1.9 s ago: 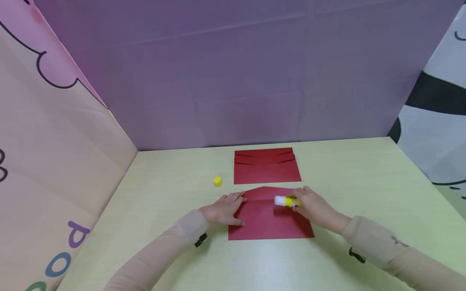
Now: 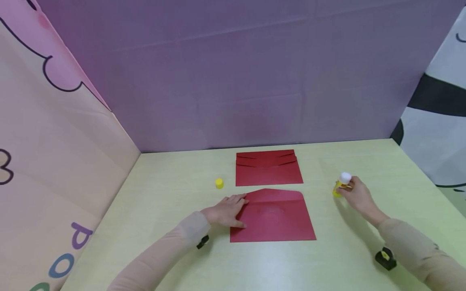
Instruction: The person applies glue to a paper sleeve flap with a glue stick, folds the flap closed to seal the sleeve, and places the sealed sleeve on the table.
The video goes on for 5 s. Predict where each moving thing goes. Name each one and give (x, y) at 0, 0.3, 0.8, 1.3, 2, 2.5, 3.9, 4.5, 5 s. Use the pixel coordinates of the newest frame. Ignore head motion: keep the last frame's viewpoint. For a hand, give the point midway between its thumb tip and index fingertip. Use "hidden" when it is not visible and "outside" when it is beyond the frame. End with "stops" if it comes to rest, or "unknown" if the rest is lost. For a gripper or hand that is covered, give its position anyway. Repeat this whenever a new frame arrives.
right hand: (342, 184) (341, 184) (346, 173) (318, 183) (293, 206) (291, 204) (292, 215) (292, 217) (289, 220)

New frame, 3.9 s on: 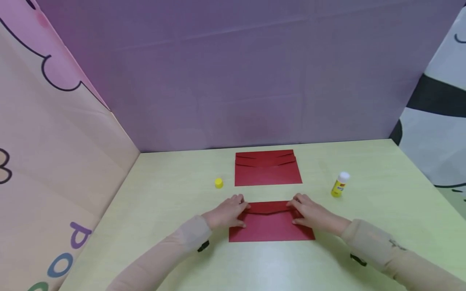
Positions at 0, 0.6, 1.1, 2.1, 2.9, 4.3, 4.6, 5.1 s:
right hand: (291, 215) (291, 217) (287, 220) (263, 224) (260, 224) (286, 219) (280, 221) (270, 223)

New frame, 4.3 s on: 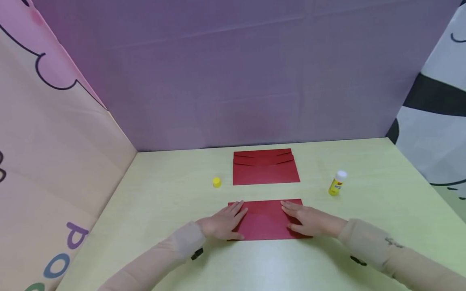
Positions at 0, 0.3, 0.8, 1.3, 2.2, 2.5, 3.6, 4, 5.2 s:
red paper envelope: (268, 219) (268, 219) (268, 219) (268, 219) (268, 219) (268, 219) (271, 212) (271, 194) (268, 176)
right hand: (284, 218) (278, 220) (268, 222) (261, 220) (285, 199) (302, 199) (308, 203) (310, 189) (301, 172)

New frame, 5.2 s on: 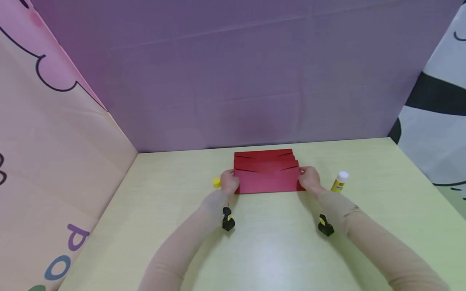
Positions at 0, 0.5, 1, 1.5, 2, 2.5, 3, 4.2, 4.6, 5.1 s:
yellow glue stick: (339, 184) (339, 184) (339, 184) (339, 184) (339, 184) (339, 184) (339, 184) (335, 181) (323, 180) (305, 185)
left hand: (236, 174) (237, 176) (238, 174) (242, 175) (241, 185) (240, 191) (240, 200) (240, 204) (246, 202) (259, 201)
right hand: (303, 173) (300, 172) (301, 172) (301, 174) (313, 189) (337, 200) (346, 195) (334, 179) (322, 176) (304, 182)

